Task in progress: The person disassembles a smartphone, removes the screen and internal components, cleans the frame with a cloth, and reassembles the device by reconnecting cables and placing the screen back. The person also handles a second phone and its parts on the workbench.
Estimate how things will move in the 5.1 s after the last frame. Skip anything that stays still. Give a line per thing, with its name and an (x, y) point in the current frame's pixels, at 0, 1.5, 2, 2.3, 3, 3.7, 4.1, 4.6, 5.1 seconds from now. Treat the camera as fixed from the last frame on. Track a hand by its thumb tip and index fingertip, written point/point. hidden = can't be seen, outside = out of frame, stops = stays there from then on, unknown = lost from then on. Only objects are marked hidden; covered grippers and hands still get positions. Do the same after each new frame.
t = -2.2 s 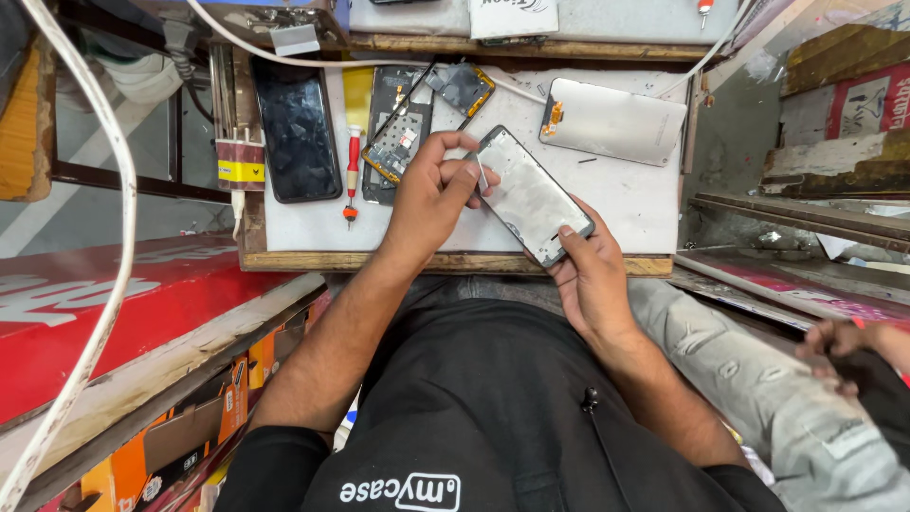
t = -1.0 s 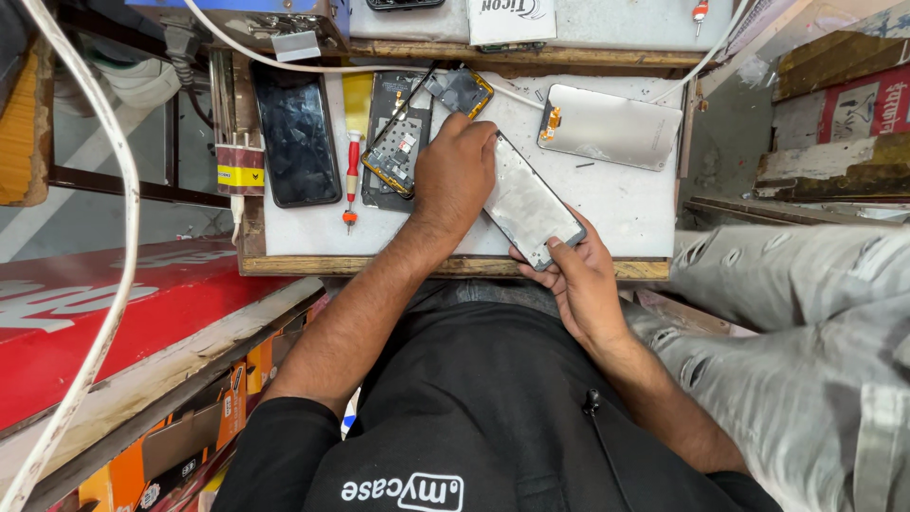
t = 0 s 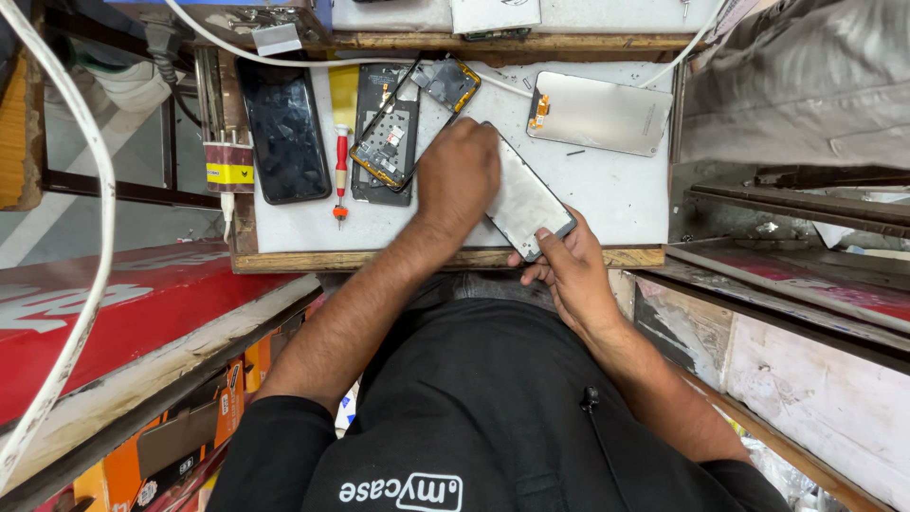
silver phone midframe with black rim: (512, 192) (519, 190) (509, 187) (517, 193) (515, 194) (511, 193) (508, 187) (523, 196) (538, 167)
left hand: (494, 144)/(493, 143) (502, 137)/(501, 142) (536, 192)/(533, 198) (495, 130)/(493, 137) (488, 126)/(485, 133) (486, 123)/(483, 131) (568, 227)/(563, 232) (528, 165)/(528, 178) (520, 188)/(516, 186)
right hand: (543, 232)/(544, 203) (539, 239)/(548, 205) (535, 240)/(542, 207) (535, 241)/(545, 208) (532, 243)/(541, 208) (530, 241)/(539, 212) (541, 237)/(543, 218) (536, 243)/(544, 216) (563, 227)/(567, 197)

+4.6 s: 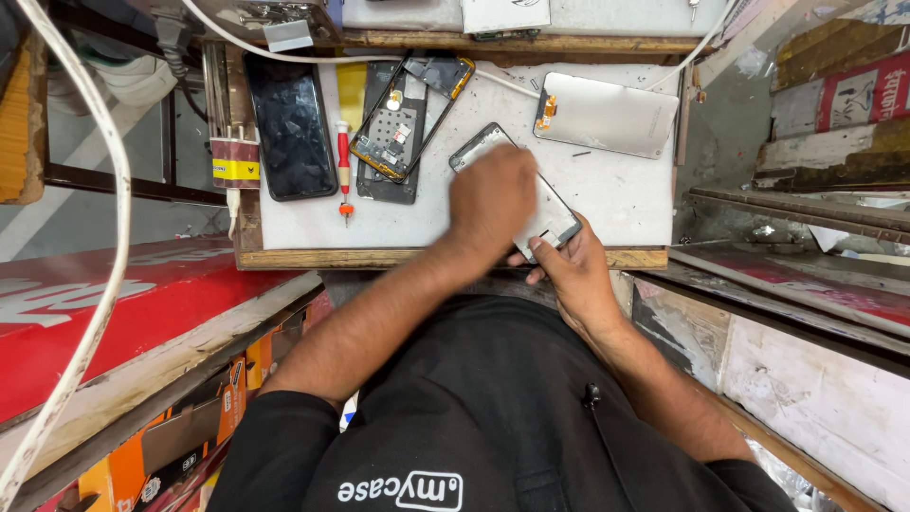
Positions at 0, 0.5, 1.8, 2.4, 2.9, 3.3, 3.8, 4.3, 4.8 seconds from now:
silver phone midframe with black rim: (523, 195) (540, 165) (533, 139) (529, 130) (534, 130) (536, 135) stops
left hand: (529, 162)/(529, 176) (520, 185)/(516, 184) (530, 171)/(519, 161) (529, 166)/(519, 155) (530, 165)/(520, 157) (532, 169)/(523, 160) stops
right hand: (535, 242)/(544, 215) (563, 226)/(568, 197) (552, 151)/(562, 119) (574, 108)/(574, 118) (565, 126)/(573, 117) (559, 142)/(571, 118) (566, 136)/(573, 120) (575, 130)/(575, 120) (559, 147)/(571, 123)

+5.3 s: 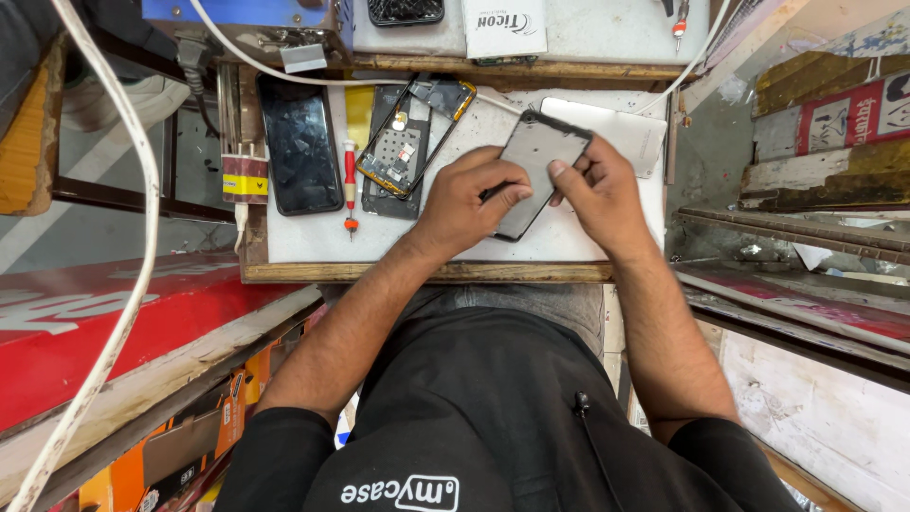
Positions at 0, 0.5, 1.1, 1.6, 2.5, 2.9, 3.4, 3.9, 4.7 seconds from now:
left hand: (532, 190)/(526, 178) (540, 152)/(544, 131) (572, 144)/(570, 128) (582, 159)/(582, 148) (583, 165)/(588, 152) (581, 160)/(584, 149) (577, 156)/(576, 149) (576, 159)/(579, 155) (572, 151)/(571, 149)
right hand: (557, 163)/(554, 150) (549, 169)/(550, 146) (550, 175)/(561, 148) (555, 176)/(564, 160) (551, 178)/(562, 163) (547, 178)/(558, 158) stops

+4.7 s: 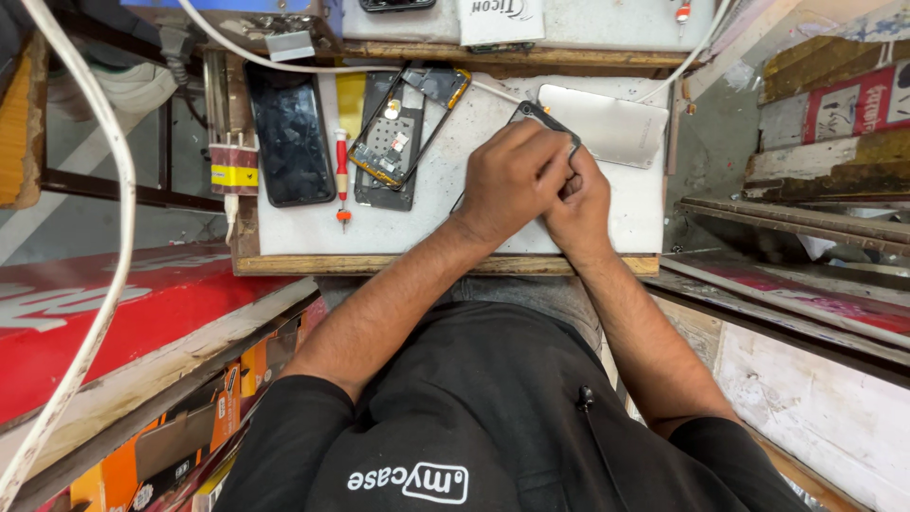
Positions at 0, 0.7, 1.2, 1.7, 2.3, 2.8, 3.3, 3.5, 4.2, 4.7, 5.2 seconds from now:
silver phone midframe with black rim: (519, 166) (528, 176) (529, 176) (530, 175) (528, 178) (531, 178) (531, 176) (529, 176) (528, 178) (528, 178) (527, 193)
left hand: (561, 146)/(561, 143) (523, 133)/(521, 119) (531, 122)/(528, 112) (529, 122)/(526, 118) (534, 131)/(534, 126) (535, 130)/(534, 125) (548, 145)/(547, 138) (550, 147)/(547, 140) (531, 124)/(527, 117) (522, 127)/(518, 125) (503, 172)/(497, 169)
right hand: (533, 173)/(544, 153) (539, 180)/(552, 143) (539, 183)/(549, 134) (541, 185)/(552, 136) (539, 184)/(549, 137) (541, 184)/(551, 137) (545, 181)/(548, 139) (544, 182)/(549, 144) (538, 186)/(549, 139) (538, 185)/(551, 136) (558, 202)/(560, 157)

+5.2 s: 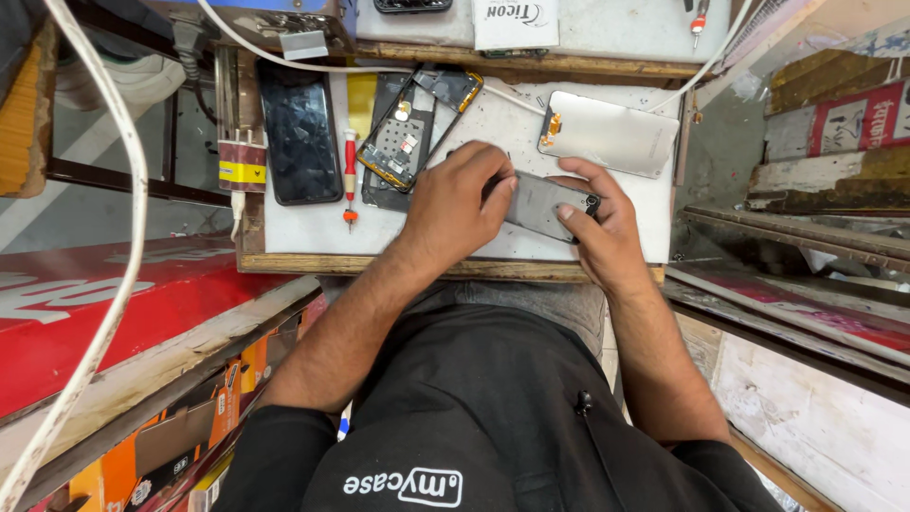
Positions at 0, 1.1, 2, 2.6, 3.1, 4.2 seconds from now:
left hand: (510, 181)/(504, 177) (505, 143)/(503, 137) (511, 166)/(511, 159) (519, 187)/(519, 187) (522, 185)/(522, 187) (558, 233)/(557, 231)
right hand: (564, 211)/(566, 166) (558, 242)/(555, 220) (550, 246)/(548, 220) (549, 254)/(546, 226) stops

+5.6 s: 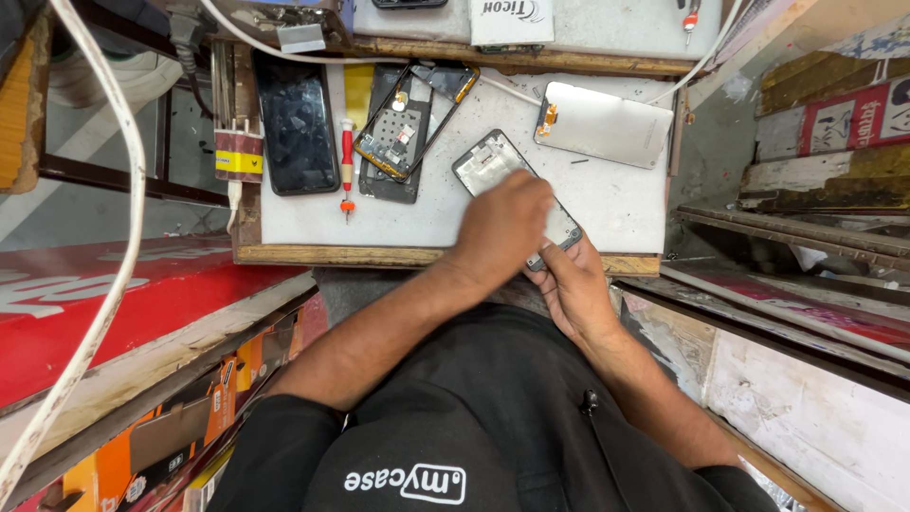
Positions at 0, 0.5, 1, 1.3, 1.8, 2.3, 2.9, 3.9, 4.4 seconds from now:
silver phone midframe with black rim: (518, 198) (529, 176) (528, 178) (531, 178) (535, 175) (533, 175) (530, 182) stops
small thin metal scraper blade: hidden (479, 173) (496, 138) (503, 126) (515, 107) (511, 106) (517, 118) (512, 113) (511, 112)
left hand: (547, 206)/(543, 202) (485, 174)/(476, 165) (495, 142)/(496, 132) (513, 117)/(512, 110) (521, 113)/(518, 107) (515, 107)/(514, 103) (518, 116)/(519, 118) stops
right hand: (546, 241)/(542, 220) (552, 217)/(547, 195) (547, 227)/(540, 208) (549, 224)/(541, 207) (553, 220)/(547, 204) (550, 219)/(545, 203) (545, 228)/(545, 200) stops

